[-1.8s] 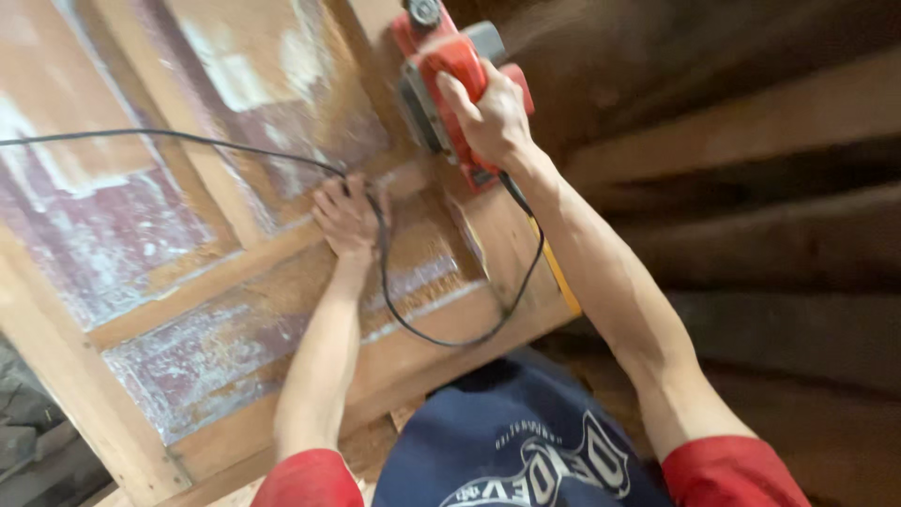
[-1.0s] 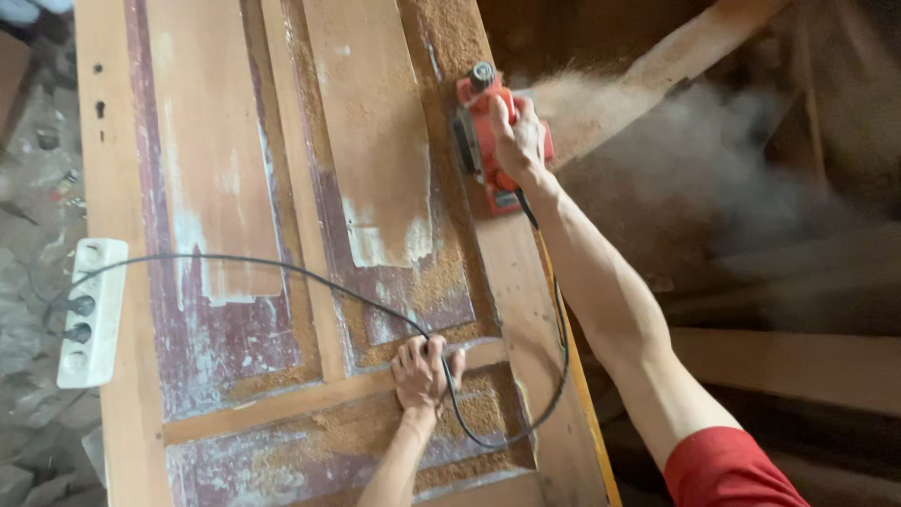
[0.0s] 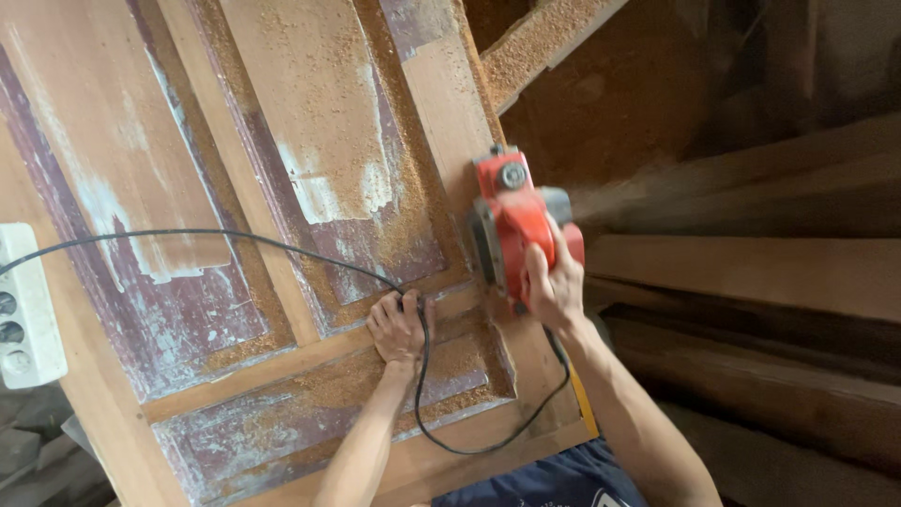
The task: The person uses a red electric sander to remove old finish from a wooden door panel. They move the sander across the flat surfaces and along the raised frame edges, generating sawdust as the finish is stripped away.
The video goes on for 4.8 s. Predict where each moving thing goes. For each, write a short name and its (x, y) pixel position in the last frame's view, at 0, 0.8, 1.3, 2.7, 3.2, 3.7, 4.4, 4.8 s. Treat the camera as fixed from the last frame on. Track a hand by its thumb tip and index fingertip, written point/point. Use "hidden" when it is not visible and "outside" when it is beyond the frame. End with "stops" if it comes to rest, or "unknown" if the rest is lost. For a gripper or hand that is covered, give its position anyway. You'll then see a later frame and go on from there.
red electric planer-sander: (521, 230) (449, 36) hidden (601, 477) (589, 451) (574, 417) (558, 372) (550, 349)
black power cord: (403, 293) (403, 293) (396, 298) (423, 381) stops
left hand: (428, 300)/(412, 294) (434, 300)/(414, 296) (423, 300)/(407, 295) (453, 392)/(434, 370) stops
right hand: (533, 248)/(543, 215) outside unknown

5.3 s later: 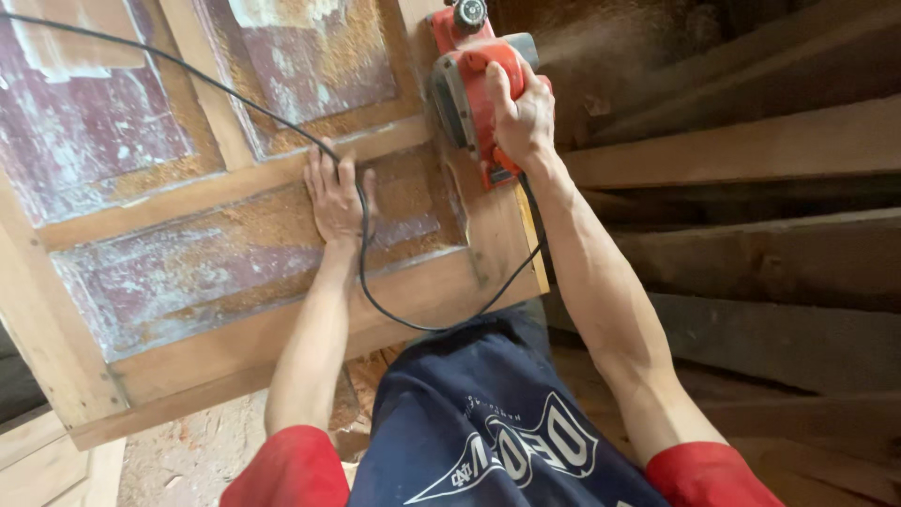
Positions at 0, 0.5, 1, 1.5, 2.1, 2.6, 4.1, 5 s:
red electric planer-sander: (481, 92) (472, 68) (517, 325) (507, 314) (487, 240) (478, 184) (427, 14) outside
black power cord: (338, 159) (318, 159) (328, 153) (328, 149) (330, 151) (336, 155) (334, 151) (312, 21)
left hand: (366, 167)/(346, 148) (344, 168)/(330, 149) (356, 163)/(341, 149) (355, 162)/(343, 150) (357, 163)/(345, 152) (362, 166)/(346, 151) (364, 163)/(345, 150) (347, 25)/(327, 17)
right hand: (492, 65)/(493, 52) (477, 23)/(471, 27) (533, 355)/(540, 317) (524, 345)/(532, 311) (504, 252)/(508, 238) (489, 181)/(501, 167) outside outside

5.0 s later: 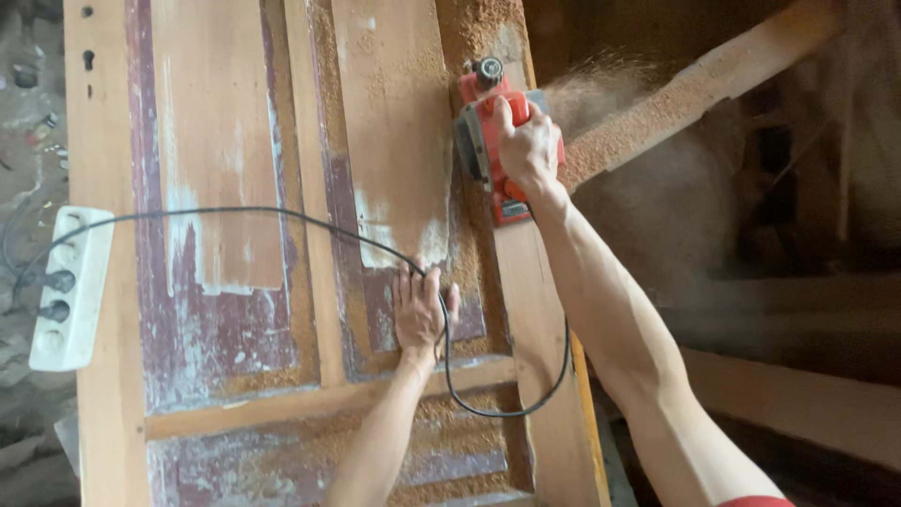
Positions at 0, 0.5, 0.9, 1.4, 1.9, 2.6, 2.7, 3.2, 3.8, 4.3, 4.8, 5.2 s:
red electric planer-sander: (500, 138) (496, 57) (572, 280) (596, 488) (573, 376) (544, 155) (546, 140) (542, 101) (530, 62) (526, 34) outside outside
black power cord: (424, 275) (411, 276) (403, 281) (414, 279) (411, 270) (412, 273) (412, 275) (425, 262) (433, 246) (411, 144) (408, 144) (344, 146)
left hand: (453, 284)/(436, 269) (438, 286)/(425, 274) (427, 285)/(410, 266) (443, 277)/(416, 261) (449, 273)/(421, 258) (453, 285)/(419, 262) (452, 282)/(419, 262) (465, 259)/(432, 249) (468, 242)/(436, 232) (448, 146)/(413, 137) (441, 142)/(418, 136) (375, 151)/(363, 143)
right hand: (500, 101)/(511, 107) (485, 6)/(496, 21) (576, 267)/(571, 260) outside (582, 388)/(579, 387) (540, 128)/(545, 130) (540, 109)/(545, 114) (536, 66)/(539, 79) (527, 18)/(531, 28) outside/(531, 6) outside outside

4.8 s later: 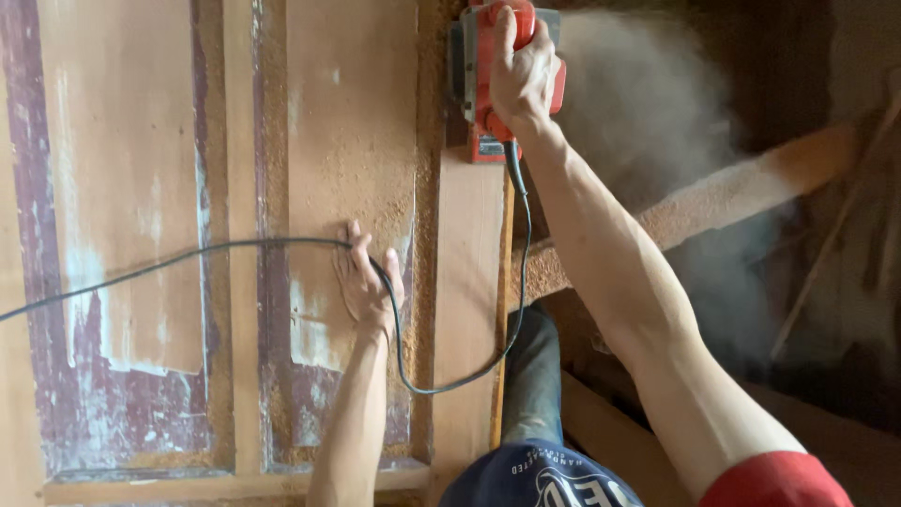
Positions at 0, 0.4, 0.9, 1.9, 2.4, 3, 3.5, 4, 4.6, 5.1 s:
red electric planer-sander: (503, 66) (507, 66) (472, 320) (472, 51) outside outside outside outside outside outside
black power cord: (353, 246) (273, 257) (275, 262) (268, 257) (277, 262) (305, 176) (323, 76) (324, 78) (321, 75) (325, 66)
left hand: (390, 250)/(367, 235) (310, 267)/(298, 250) (303, 263)/(288, 253) (303, 264)/(288, 256) (301, 260)/(287, 250) (335, 174)/(317, 169) (360, 57)/(336, 60) (361, 62)/(334, 61) (356, 59)/(333, 58) (350, 53)/(332, 50)
right hand: (507, 12)/(515, 28) (514, 10)/(514, 31) (477, 333)/(475, 326) (469, 6)/(485, 16) outside outside outside outside outside outside

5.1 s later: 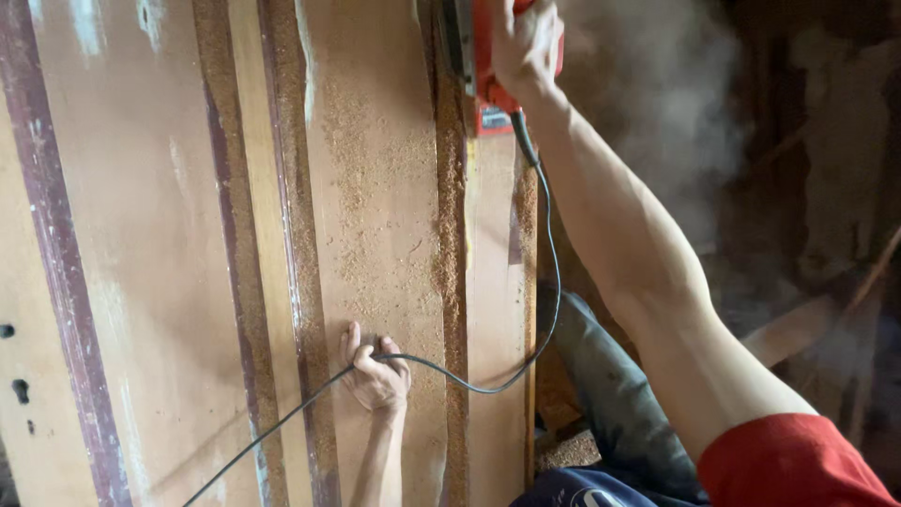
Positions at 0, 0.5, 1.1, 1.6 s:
red electric planer-sander: (496, 45) outside outside outside
black power cord: (363, 362) (368, 354) (340, 272) (364, 86)
left hand: (383, 338)/(368, 346) (379, 335)/(365, 340) (348, 243)/(327, 247) (399, 66)/(376, 77)

